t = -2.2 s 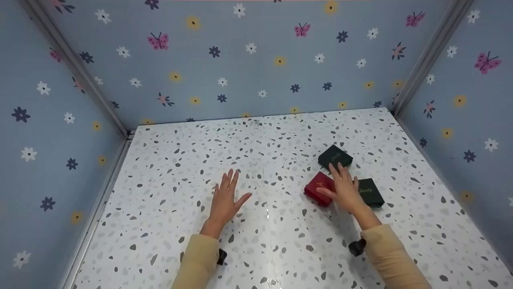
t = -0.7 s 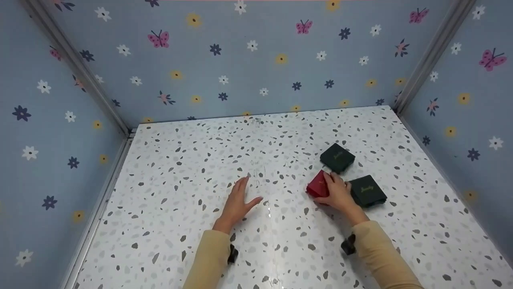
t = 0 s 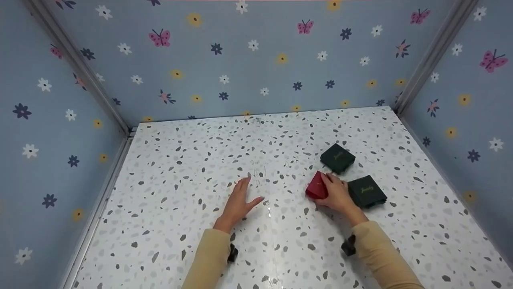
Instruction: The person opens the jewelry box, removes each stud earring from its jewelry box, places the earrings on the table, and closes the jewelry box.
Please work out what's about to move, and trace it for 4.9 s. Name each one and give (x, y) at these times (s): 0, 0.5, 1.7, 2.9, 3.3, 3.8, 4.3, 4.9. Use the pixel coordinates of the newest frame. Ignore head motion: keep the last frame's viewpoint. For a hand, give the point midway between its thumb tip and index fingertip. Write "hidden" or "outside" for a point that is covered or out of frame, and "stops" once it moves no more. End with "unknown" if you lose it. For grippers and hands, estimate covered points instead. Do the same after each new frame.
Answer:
red jewelry box cover with gold lettering: (320, 186) (314, 190) (293, 203) (281, 208) stops
right hand: (312, 183) (308, 186) (286, 199) (274, 204) stops

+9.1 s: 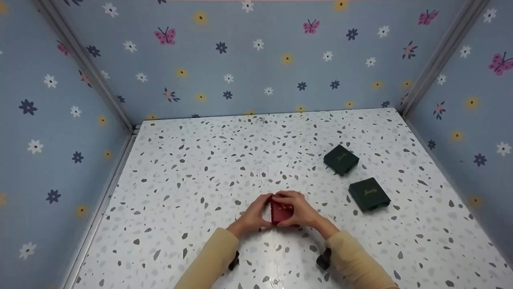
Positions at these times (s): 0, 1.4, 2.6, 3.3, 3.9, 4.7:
red jewelry box cover with gold lettering: (283, 210) (283, 209) (283, 209) (284, 209) (287, 209) (299, 210)
right hand: (269, 207) (271, 207) (269, 207) (270, 206) (272, 204) (284, 206)

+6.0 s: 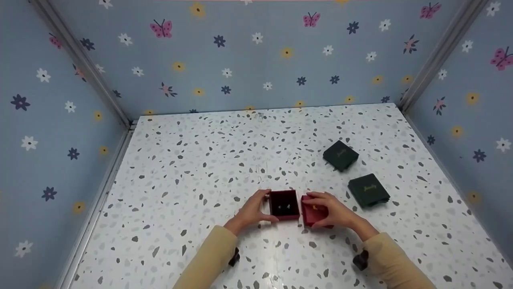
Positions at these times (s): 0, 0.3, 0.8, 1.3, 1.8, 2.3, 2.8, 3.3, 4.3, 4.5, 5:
right hand: (302, 210) (303, 210) (302, 210) (298, 198) (291, 193) (285, 198) stops

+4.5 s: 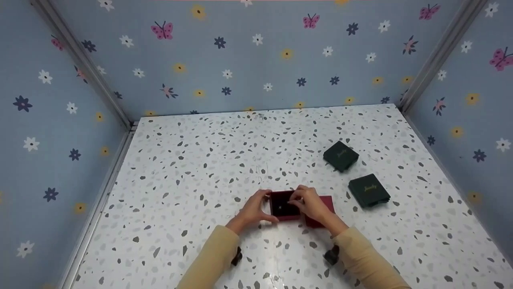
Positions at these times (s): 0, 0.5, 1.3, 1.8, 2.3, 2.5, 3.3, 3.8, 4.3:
small stud earring: (288, 203) (288, 206) (286, 206) (287, 198) (290, 190) (292, 186) (297, 171) stops
right hand: (284, 198) (283, 200) (281, 203) (281, 195) (284, 184) (285, 180) (292, 165) stops

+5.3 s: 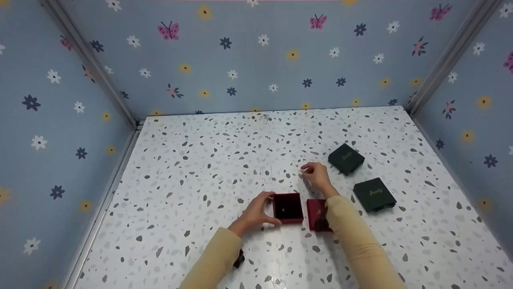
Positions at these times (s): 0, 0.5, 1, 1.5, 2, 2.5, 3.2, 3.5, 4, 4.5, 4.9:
small stud earring: (283, 210) (283, 210) (283, 210) (283, 210) (283, 210) (283, 210) (284, 211) (284, 212) (284, 211) (283, 207) (290, 195)
right hand: (296, 168) (300, 169) (296, 174) (288, 186) (281, 201) (279, 206) (277, 205) (278, 205) (278, 204) (278, 201) (286, 190)

